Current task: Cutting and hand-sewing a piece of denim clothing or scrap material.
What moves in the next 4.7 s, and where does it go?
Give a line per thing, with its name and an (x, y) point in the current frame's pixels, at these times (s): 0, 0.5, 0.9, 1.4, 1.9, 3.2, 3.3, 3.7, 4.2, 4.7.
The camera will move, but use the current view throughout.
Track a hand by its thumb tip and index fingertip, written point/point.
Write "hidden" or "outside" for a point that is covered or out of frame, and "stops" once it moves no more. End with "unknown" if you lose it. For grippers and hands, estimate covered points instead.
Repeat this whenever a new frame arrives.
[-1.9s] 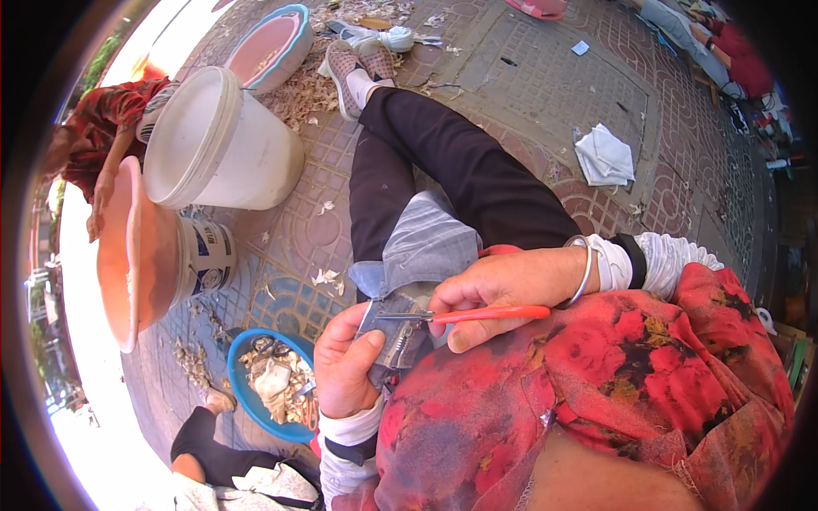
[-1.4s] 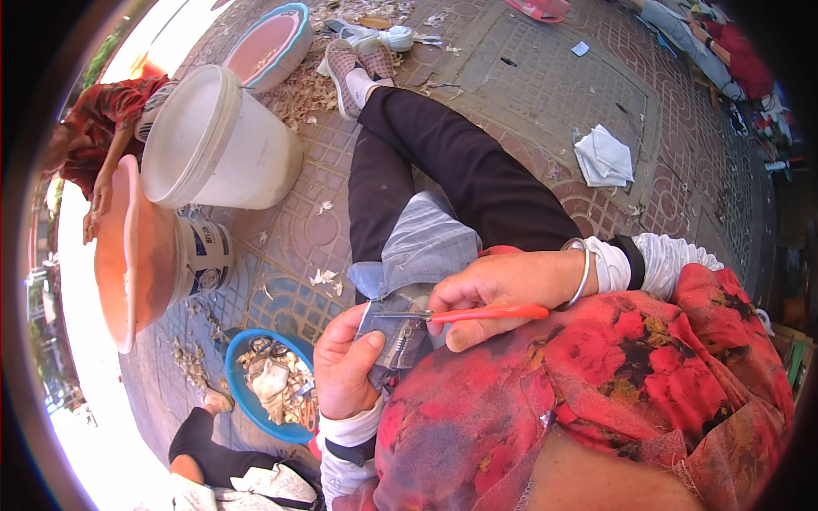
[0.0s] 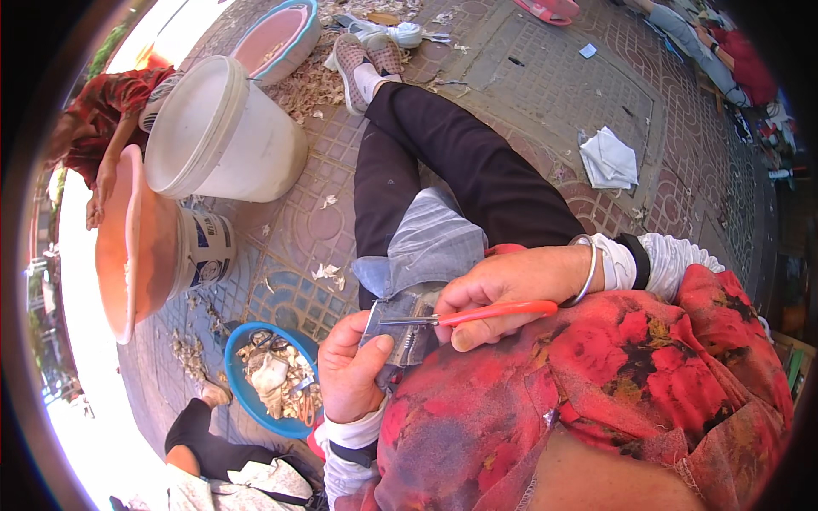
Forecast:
red-handled scissors: (473, 314) (471, 315) (470, 315) (465, 330) (462, 326) (472, 307) (473, 314) (469, 314) stops

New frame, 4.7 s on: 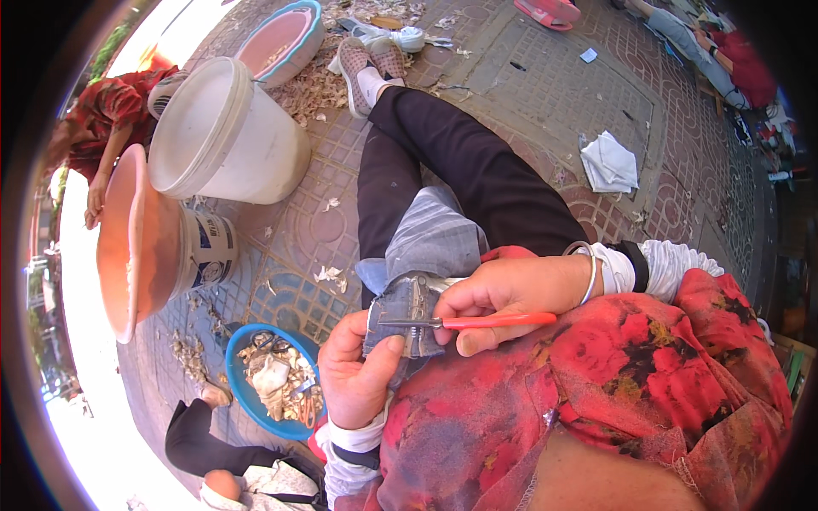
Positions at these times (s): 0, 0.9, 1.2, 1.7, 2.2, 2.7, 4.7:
red-handled scissors: (470, 322) (466, 318) (464, 296) (578, 166) (586, 202) (592, 243) hidden
blue denim piece with zipper: (418, 270) (419, 269) (415, 269) (424, 262) (414, 263) (426, 264) (434, 331)
left hand: (394, 339)/(388, 311) (365, 328)/(381, 307) (370, 331)/(384, 310) (399, 340)/(389, 306) (362, 326)/(356, 308) (374, 329)/(365, 311) (416, 346)/(409, 312)
right hand: (457, 352)/(451, 349) (466, 359)/(441, 317) (458, 339)/(442, 315) (558, 168)/(562, 157) (551, 243)/(555, 237) (570, 170)/(558, 163) (433, 314)/(432, 306)

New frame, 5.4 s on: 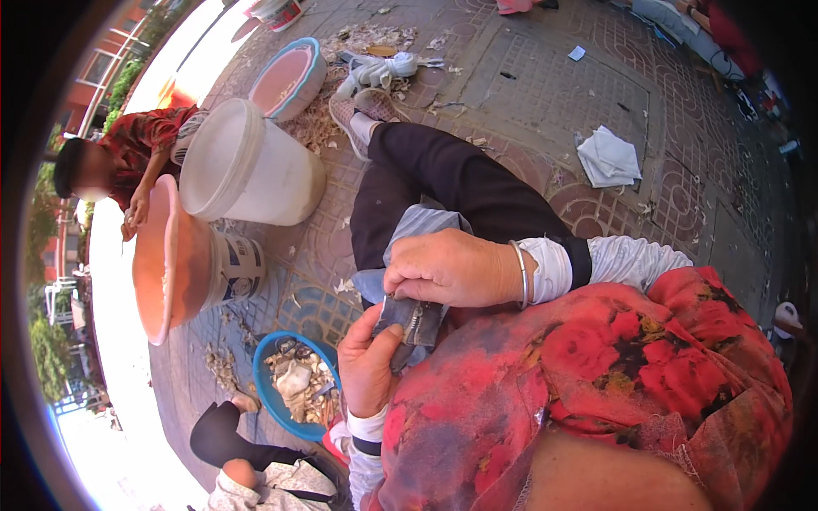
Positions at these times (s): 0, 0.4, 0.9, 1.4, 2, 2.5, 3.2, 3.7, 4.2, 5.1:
blue denim piece with zipper: (409, 310) (402, 315) (404, 322) (408, 316) (410, 295) (424, 312) (405, 314) (394, 291) (389, 287) (406, 294)
left hand: (394, 329)/(389, 301) (396, 332)/(391, 304) (400, 333)/(388, 305) (411, 337)/(401, 304) (389, 331)/(387, 300) (404, 334)/(396, 323) (401, 338)/(398, 342) (405, 343)/(406, 348) (401, 335)/(398, 339) (408, 338)/(410, 337)
right hand: (405, 297)/(400, 292) (411, 298)/(413, 290) (404, 313)/(401, 304) (411, 297)/(410, 282) (403, 267)/(404, 261) (417, 297)/(402, 293) (439, 322)/(438, 308) (431, 337)/(424, 325) (420, 333)/(425, 318) (432, 301)/(430, 288)

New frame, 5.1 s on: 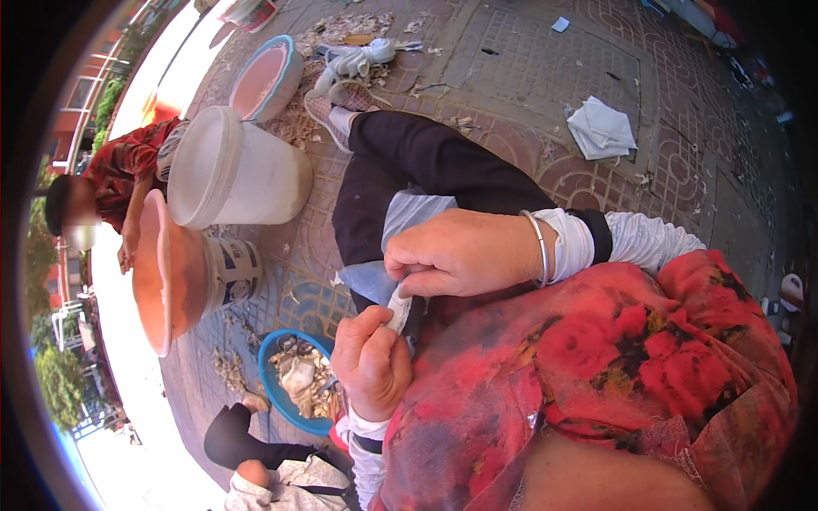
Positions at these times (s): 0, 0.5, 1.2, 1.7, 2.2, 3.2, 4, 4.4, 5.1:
blue denim piece with zipper: (385, 289) (390, 281) (419, 252) (414, 252) (408, 269) (411, 271) (413, 269) (397, 306) (403, 298)
left hand: (393, 332)/(392, 333) (396, 326)/(396, 325) (415, 321)/(417, 309) (405, 325)/(405, 321) (375, 328)/(375, 321) (395, 348)/(389, 347) (395, 350)/(388, 348) (378, 342)/(376, 332) (375, 336)/(376, 326)
right hand: (410, 295)/(408, 281) (427, 293)/(430, 284) (479, 275)/(488, 254) (460, 265)/(466, 243) (490, 161)/(487, 156) (393, 163)/(390, 179) (394, 179)/(400, 188) (409, 295)/(406, 288) (409, 270)/(415, 265)

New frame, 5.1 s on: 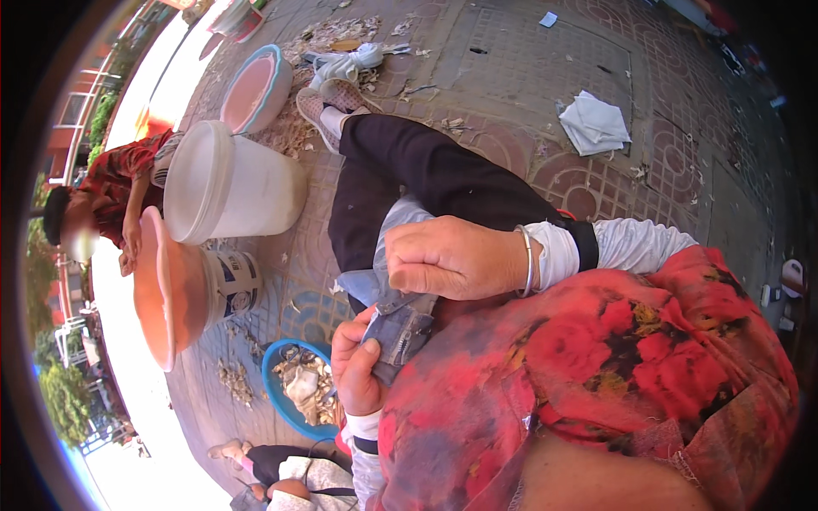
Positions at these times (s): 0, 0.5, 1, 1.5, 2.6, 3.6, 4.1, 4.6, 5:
blue denim piece with zipper: (399, 307) (398, 292) (401, 291) (399, 289) (400, 255) (405, 258) (411, 258) (413, 261) (418, 272)
left hand: (372, 345)/(373, 336) (365, 326)/(362, 315) (385, 306)/(382, 287) (385, 313)/(386, 294) (388, 266)/(392, 266) (394, 272)/(400, 268) (399, 257)/(394, 241) (389, 258)/(391, 246) (388, 263)/(389, 251)
right hand: (402, 280)/(408, 274) (410, 275)/(399, 266) (411, 276)/(407, 275) (409, 253)/(407, 249) (409, 210)/(402, 200) (412, 235)/(409, 238) (404, 231)/(403, 232) (406, 233)/(408, 239) (412, 254)/(411, 242)

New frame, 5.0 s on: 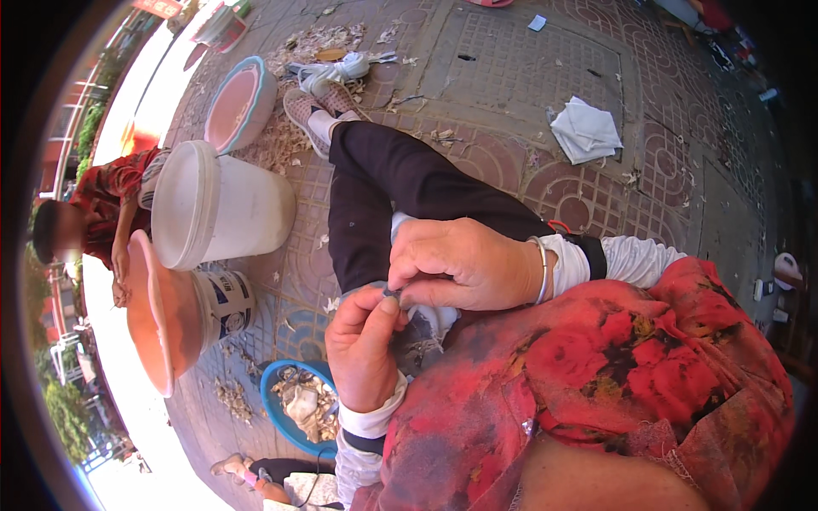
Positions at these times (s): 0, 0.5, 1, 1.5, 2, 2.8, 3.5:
blue denim piece with zipper: (419, 314) (408, 297) (419, 316) (412, 293) (414, 275) (407, 275) (418, 274)
left hand: (387, 304)/(388, 292) (375, 299)/(378, 289) (384, 302)/(387, 291) (379, 301)/(386, 294) (362, 296)/(368, 290) (370, 296)/(361, 293) (382, 314)/(383, 312)
right hand: (412, 299)/(411, 287) (411, 266)/(413, 266) (406, 300)/(401, 283) (419, 219)/(414, 232) (549, 123)/(549, 130) (552, 258)/(555, 243) (554, 253)/(556, 238)

